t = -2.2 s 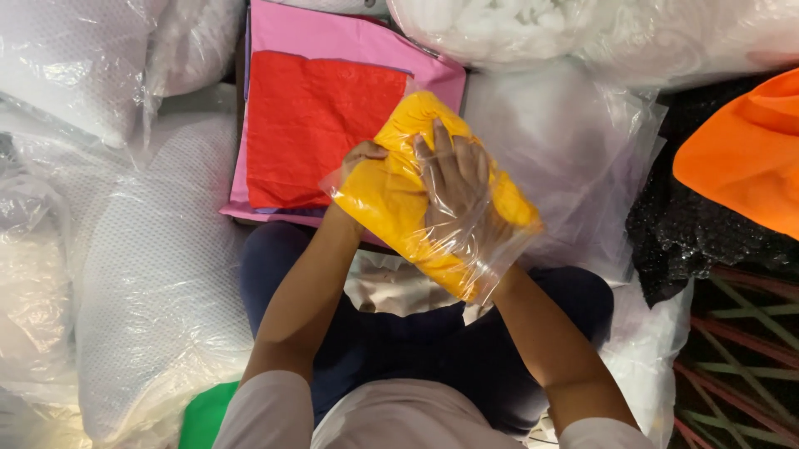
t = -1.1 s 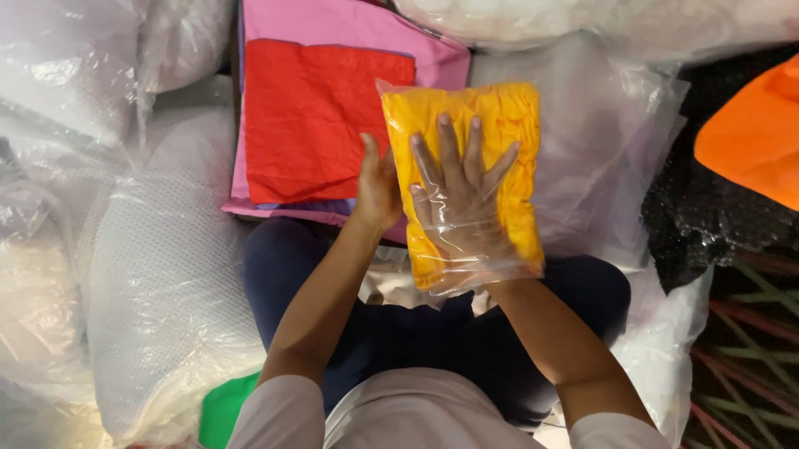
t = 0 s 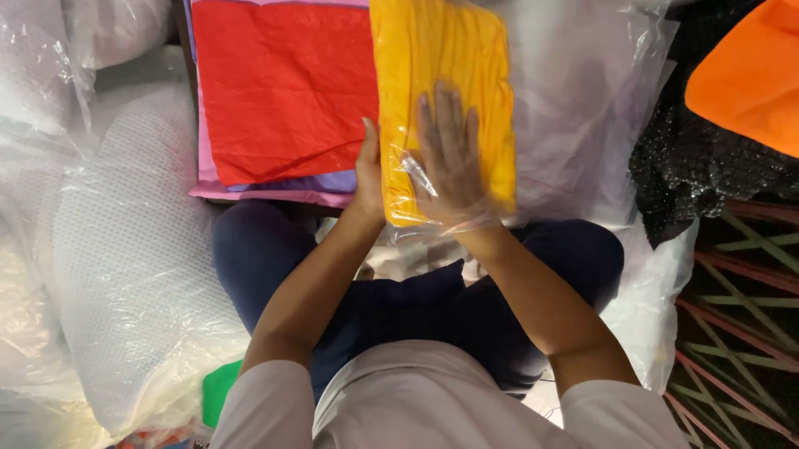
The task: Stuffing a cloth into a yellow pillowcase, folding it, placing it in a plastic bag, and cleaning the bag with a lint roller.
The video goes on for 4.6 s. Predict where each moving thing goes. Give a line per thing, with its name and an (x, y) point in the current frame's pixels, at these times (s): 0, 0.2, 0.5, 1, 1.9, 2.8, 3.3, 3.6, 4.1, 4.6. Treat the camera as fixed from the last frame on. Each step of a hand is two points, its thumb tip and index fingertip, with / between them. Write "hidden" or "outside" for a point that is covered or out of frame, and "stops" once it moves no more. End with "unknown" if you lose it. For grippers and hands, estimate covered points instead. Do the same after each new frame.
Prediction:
clear zip bag containing folded yellow pillowcase: (443, 110) (431, 104) (406, 104) (364, 85) (374, 100) (361, 99) (362, 106) (358, 107) (397, 132) (378, 117)
left hand: (367, 113)/(420, 110) (349, 98)/(414, 109) (343, 102)/(405, 104) (320, 101)/(379, 92) (372, 135)/(367, 114) (358, 148)/(355, 124) (362, 161)/(352, 129) (371, 174)/(333, 153) (374, 183)/(363, 159) (332, 129)/(271, 95)
right hand: (406, 160)/(419, 101) (393, 173)/(406, 110) (390, 167)/(411, 104) (391, 199)/(386, 156) (462, 120)/(462, 114) (477, 126)/(480, 112) (479, 123)/(484, 110) (495, 114)/(486, 101) (532, 116)/(512, 80) (424, 157)/(434, 103)

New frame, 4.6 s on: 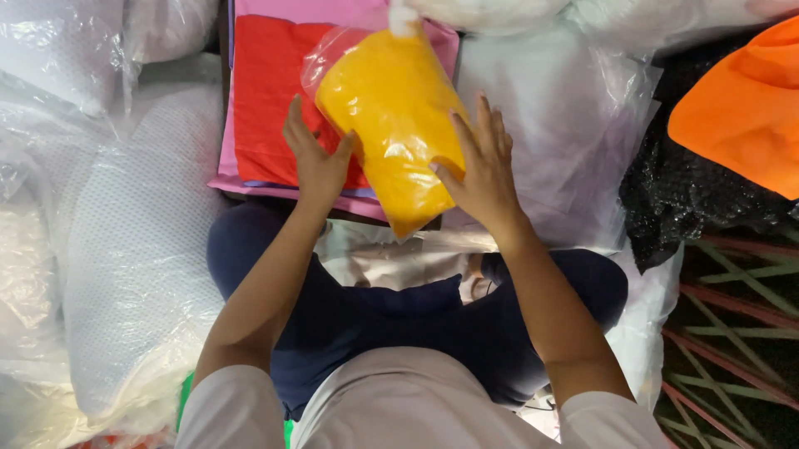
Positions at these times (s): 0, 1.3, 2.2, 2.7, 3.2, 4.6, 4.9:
clear zip bag containing folded yellow pillowcase: (395, 125) (421, 158) (440, 145) (437, 138) (439, 138) (448, 138) (447, 136)
left hand: (351, 133)/(300, 96) (375, 88)/(354, 86) (379, 90)/(374, 83) (376, 86)/(370, 88) (376, 94)/(362, 109) (382, 124)/(362, 134) (379, 123)/(377, 119)
right hand: (433, 165)/(447, 116) (420, 164)/(415, 117) (431, 169)/(414, 121) (415, 164)/(407, 118) (402, 162)/(404, 123) (392, 171)/(392, 131) (424, 156)/(428, 113)

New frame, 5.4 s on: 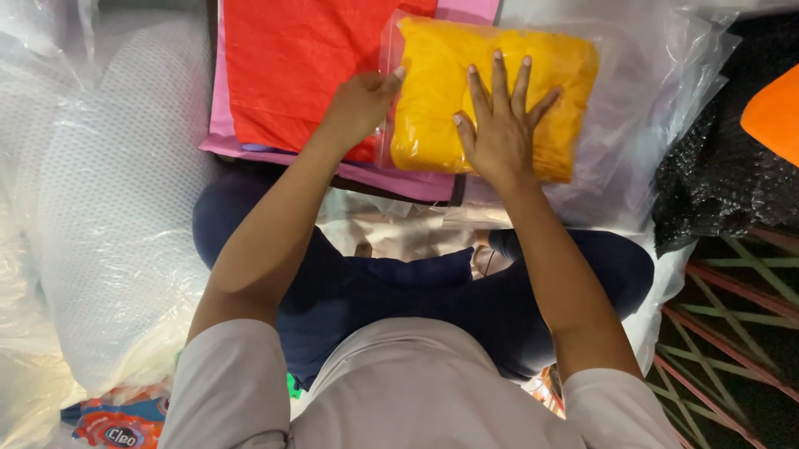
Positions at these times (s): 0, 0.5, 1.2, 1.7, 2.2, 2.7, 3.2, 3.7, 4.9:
clear zip bag containing folded yellow pillowcase: (487, 100) (489, 104) (530, 95) (531, 102) (540, 84) (533, 48) (546, 47) (536, 33) (488, 111)
left hand: (403, 64)/(382, 103) (407, 83)/(401, 99) (433, 53)/(449, 56) (436, 52)/outside (433, 58)/(444, 34) (423, 13)/outside outside outside (434, 9)/(422, 12)
right hand: (456, 114)/(469, 65) (424, 151)/(424, 109) (447, 153)/(467, 101) (592, 184)/(603, 127) (640, 116)/(677, 80) (678, 66)/(655, 85) (683, 45)/(675, 76) outside/(702, 25) (591, 74)/(565, 26)

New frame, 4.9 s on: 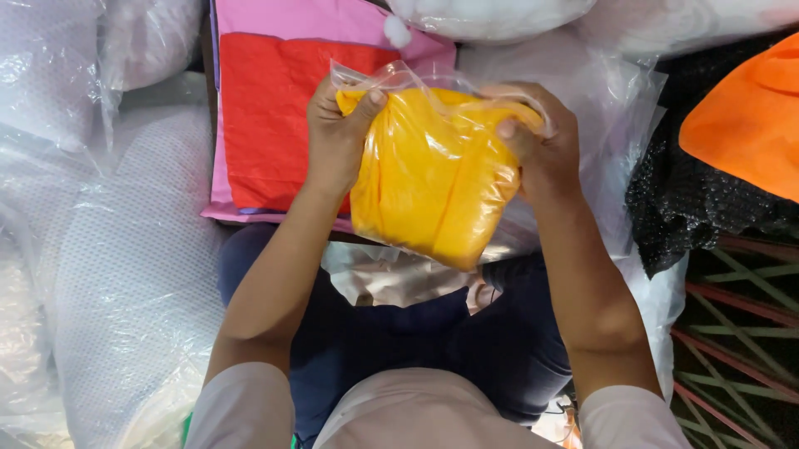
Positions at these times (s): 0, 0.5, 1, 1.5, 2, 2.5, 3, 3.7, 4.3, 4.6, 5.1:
clear zip bag containing folded yellow pillowcase: (437, 165) (428, 184) (412, 186) (444, 172) (449, 164) (441, 155) (398, 153) (395, 180) (399, 181) (403, 181) (428, 169)
left hand: (381, 92)/(374, 95) (372, 101)/(368, 100) (371, 85)/(371, 81) (381, 84)/(379, 93) (383, 85)/(387, 98) (372, 72)/(388, 84) (365, 110)/(326, 59) (440, 167)/(438, 124) (412, 159)/(397, 118) (399, 156)/(381, 118) (392, 136)/(394, 106)
right hand: (508, 129)/(489, 93) (520, 103)/(496, 105) (474, 125)/(488, 117) (543, 109)/(529, 101) (544, 97)/(536, 98) (560, 107)/(540, 89) (488, 128)/(475, 123) (489, 152)/(486, 154) (487, 159)/(493, 158) (489, 156)/(494, 156) (521, 148)/(529, 139)

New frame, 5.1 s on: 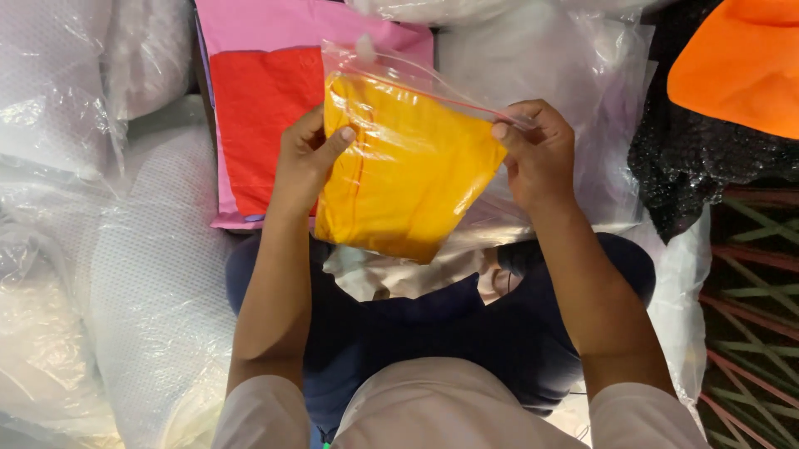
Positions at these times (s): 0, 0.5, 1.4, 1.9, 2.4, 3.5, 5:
clear zip bag containing folded yellow pillowcase: (404, 157) (392, 162) (410, 137) (399, 135) (409, 103) (382, 113) (385, 108)
left hand: (359, 129)/(359, 100) (314, 98)/(324, 92) (317, 105)/(316, 106) (296, 108)/(299, 103) (324, 72)/(303, 33) (423, 81)/(421, 83) (438, 80)/(437, 81)
right hand: (497, 125)/(506, 116) (509, 114)/(508, 105) (549, 86)/(551, 87) (540, 87)/(543, 87) (520, 44)/(532, 49) (485, 71)/(480, 64) (468, 83)/(465, 83)

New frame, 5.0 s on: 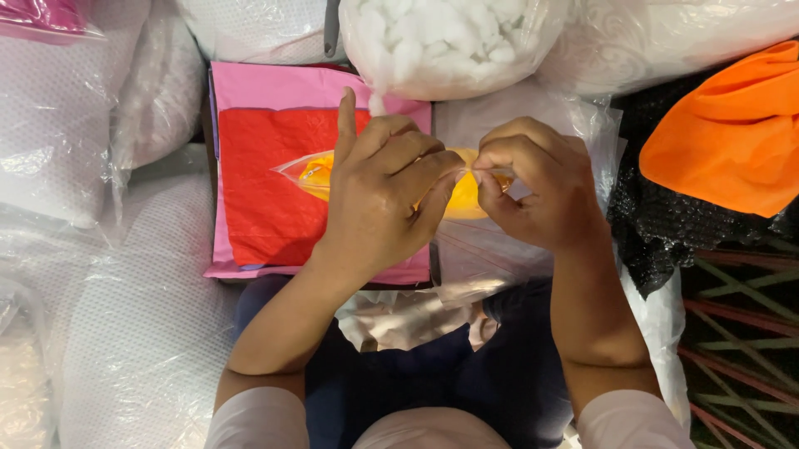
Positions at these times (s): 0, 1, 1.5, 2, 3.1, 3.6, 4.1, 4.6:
clear zip bag containing folded yellow pillowcase: (407, 182) (408, 179) (414, 179) (410, 178) (415, 178) (414, 179) (416, 178) (421, 174)
left hand: (458, 161)/(457, 162) (443, 160)/(435, 148) (447, 154)/(441, 162) (442, 149)/(438, 158) (451, 158)/(441, 161) (452, 157)/(443, 162) (451, 152)/(446, 162) (443, 156)/(428, 161)
right hand: (483, 163)/(481, 164) (497, 156)/(493, 160) (490, 151)/(491, 162) (502, 149)/(495, 153) (491, 149)/(484, 166) (487, 149)/(483, 167) (477, 150)/(478, 162) (483, 149)/(484, 156)

